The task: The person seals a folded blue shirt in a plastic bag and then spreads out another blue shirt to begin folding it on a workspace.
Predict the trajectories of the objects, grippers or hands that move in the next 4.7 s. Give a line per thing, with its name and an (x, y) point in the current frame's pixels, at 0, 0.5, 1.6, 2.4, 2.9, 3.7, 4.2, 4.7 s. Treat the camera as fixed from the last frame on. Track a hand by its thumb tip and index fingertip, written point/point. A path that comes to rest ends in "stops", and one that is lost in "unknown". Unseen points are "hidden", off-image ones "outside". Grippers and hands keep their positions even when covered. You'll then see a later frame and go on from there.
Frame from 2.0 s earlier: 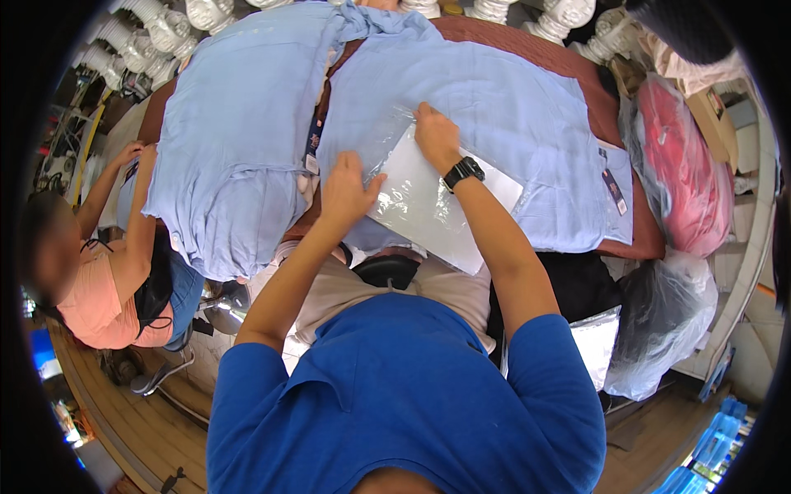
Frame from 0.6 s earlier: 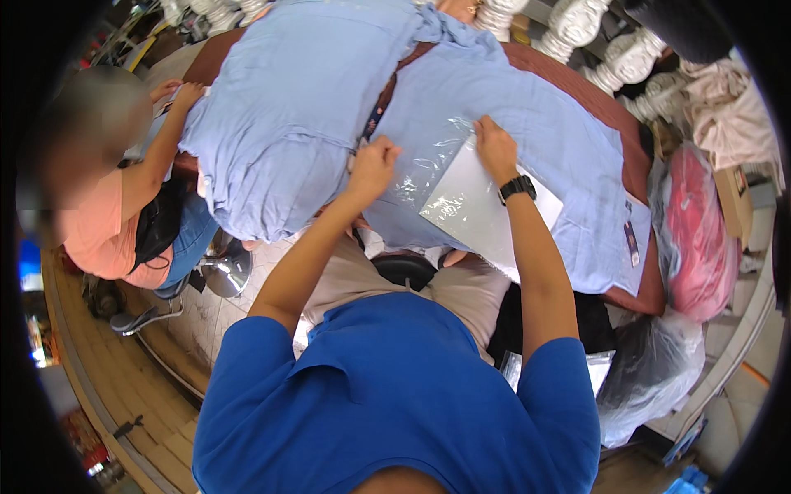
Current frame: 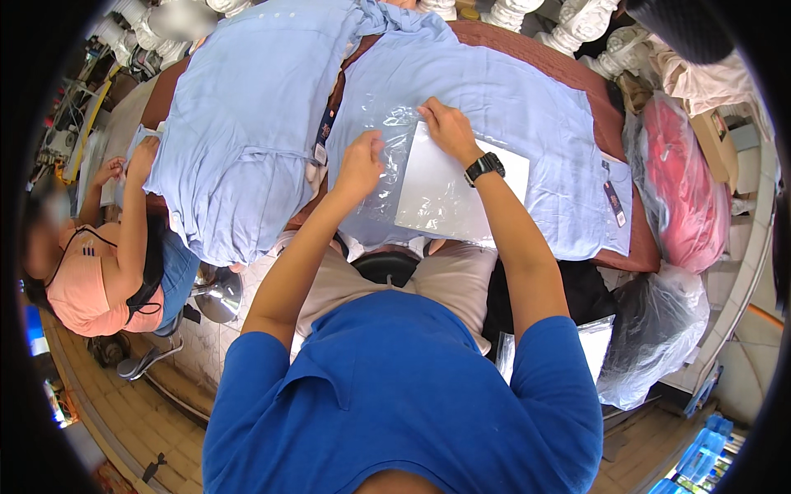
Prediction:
clear plastic bag: (435, 175) (444, 176) (439, 170) (517, 143) (604, 140) (597, 109) (596, 107) (585, 88)
white and tan cardboard sheet: (460, 188) (459, 184) (446, 173) (394, 113) (386, 124) (390, 140) (402, 139) (456, 141)
left hand: (377, 150)/(378, 132) (406, 152)/(405, 146) (395, 143)/(398, 137) (329, 123)/(327, 118) (321, 140)/(316, 134) (331, 148)/(325, 143) (344, 143)/(336, 139) (398, 118)/(395, 111)
right hand: (423, 109)/(430, 111) (416, 108)/(423, 109) (536, 165)/(530, 171) (595, 148)/(592, 153) (636, 173)/(632, 174) (632, 154)/(633, 156) (634, 140)/(639, 148) (517, 144)/(516, 136)

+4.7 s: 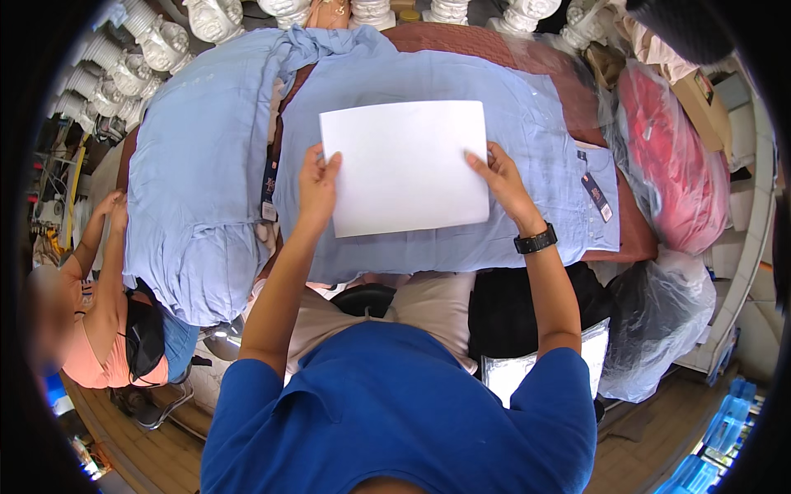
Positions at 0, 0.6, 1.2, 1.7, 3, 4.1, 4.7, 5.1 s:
white and tan cardboard sheet: (405, 167) (398, 155) (356, 154) (356, 156) (366, 135) (345, 162) (351, 153) (343, 155)
left hand: (340, 156)/(338, 148) (302, 216)/(296, 191) (293, 216)/(291, 189) (297, 216)/(292, 187) (332, 226)/(321, 204) (320, 222)/(301, 204) stops
right hand: (474, 158)/(475, 145) (451, 153)/(456, 146) (397, 144)/(421, 129) (400, 148)/(420, 131) (417, 127)/(422, 118) (410, 154)/(404, 149) (417, 146)/(412, 139) (414, 153)/(402, 147)

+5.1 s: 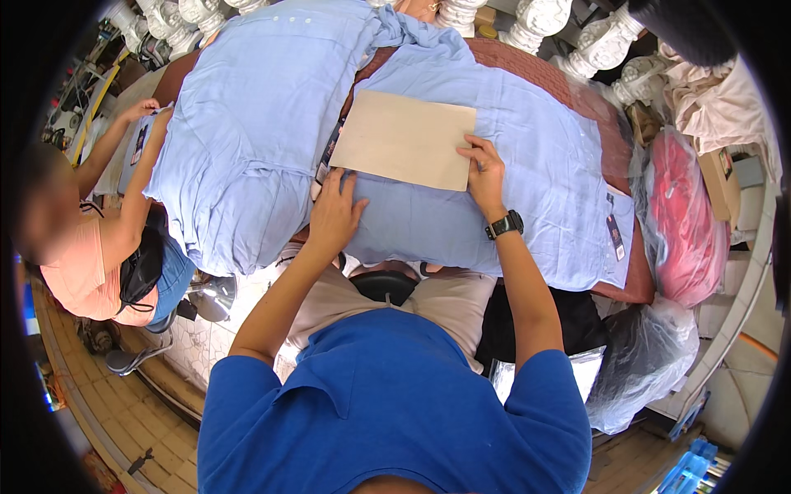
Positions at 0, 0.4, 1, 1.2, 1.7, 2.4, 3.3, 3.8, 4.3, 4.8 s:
left hand: (365, 200)/(354, 175) (362, 200)/(356, 177) (382, 199)/(381, 165) (383, 200)/(383, 165) (373, 212)/(368, 182) (372, 208)/(368, 175) (375, 173)/(373, 147) (390, 126)/(388, 105) (373, 108)/(365, 92) (358, 94)/(354, 90)
right hand: (471, 156)/(462, 147) (476, 156)/(466, 145) (453, 148)/(477, 131) (457, 147)/(473, 131) (458, 145)/(469, 131) (458, 148)/(469, 133) (398, 153)/(400, 129) unknown

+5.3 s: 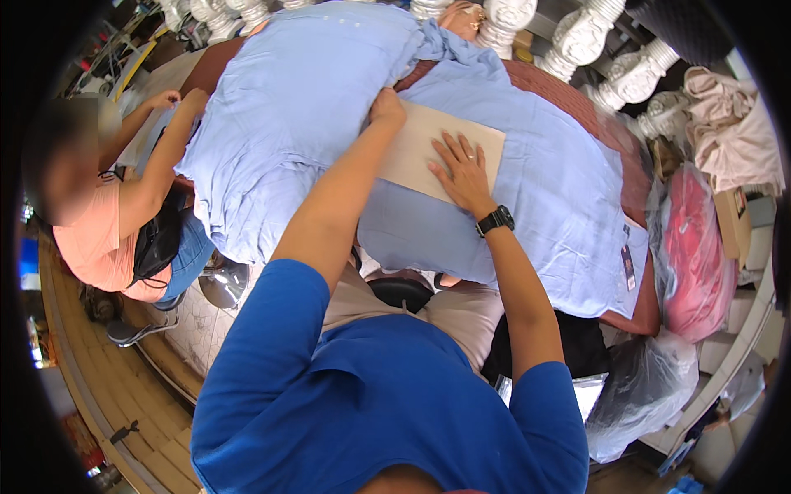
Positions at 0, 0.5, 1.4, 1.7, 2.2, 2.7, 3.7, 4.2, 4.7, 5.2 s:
left hand: (397, 105)/(391, 96) (400, 103)/(389, 97) (394, 106)/(383, 98) (393, 109)/(385, 97) (408, 153)/(428, 128) (422, 169)/(442, 149) (405, 193)/(443, 161) (411, 188)/(444, 156) (412, 185)/(443, 153) (430, 172)/(442, 145)

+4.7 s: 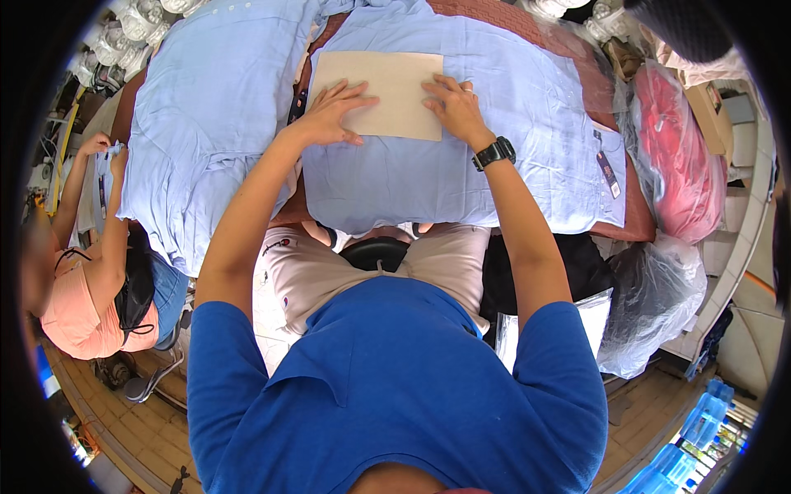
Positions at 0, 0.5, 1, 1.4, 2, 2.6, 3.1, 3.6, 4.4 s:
light blue shirt: (488, 115) (488, 115) (488, 115) (488, 115) (488, 115) (488, 115) (457, 117) stops
left hand: (355, 142)/(378, 100) (370, 124)/(375, 92) (371, 118)/(375, 84) (363, 118)/(368, 79) (322, 102)/(339, 65) (357, 136)/(383, 90) (362, 113)/(380, 75) (365, 118)/(394, 76) (370, 117)/(379, 91)
right hand: (430, 103)/(426, 87) (428, 105)/(426, 90) (428, 106)/(427, 90) (428, 107)/(428, 90) (424, 107)/(427, 90) (390, 180)/(391, 162) (380, 227)/(380, 222) (375, 227)/(380, 226) (369, 268)/(381, 237)

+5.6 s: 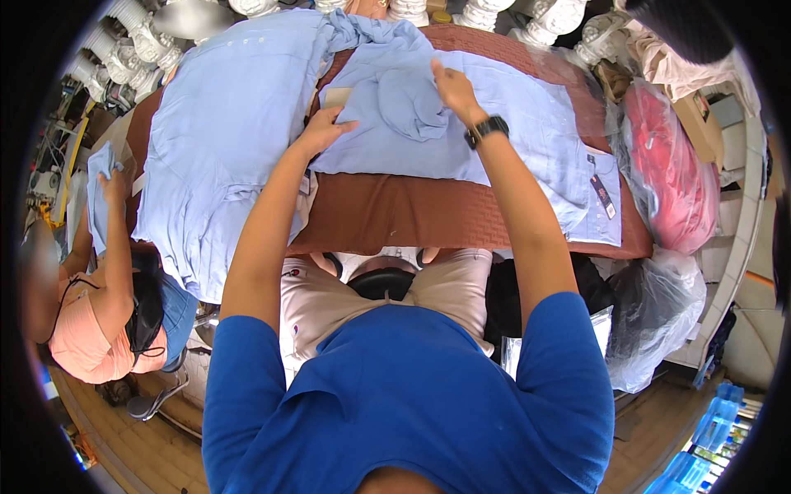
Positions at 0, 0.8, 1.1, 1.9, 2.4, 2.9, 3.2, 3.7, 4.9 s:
white and tan cardboard sheet: (340, 98) (340, 98) (340, 98) (340, 98) (340, 98) (340, 98) (340, 98) (340, 98) (387, 134)
light blue shirt: (451, 130) (451, 128) (454, 125) (482, 125) (453, 119) (455, 122) (451, 121) (451, 124) (493, 152)
left hand: (354, 117)/(349, 113) (350, 120)/(346, 111) (352, 117)/(345, 106) (355, 117)/(337, 102) (349, 120)/(333, 111) (351, 124)/(341, 112) (351, 124)/(345, 117) (350, 124)/(349, 120) (331, 173)/(339, 156)
right hand: (428, 68)/(433, 78) (591, 198)/(592, 190) (596, 161)/(600, 168) (431, 111)/(446, 97) (483, 50)/(478, 41) (524, 113)/(518, 101) (493, 125)/(492, 97) (504, 132)/(504, 126) (441, 156)/(451, 142)

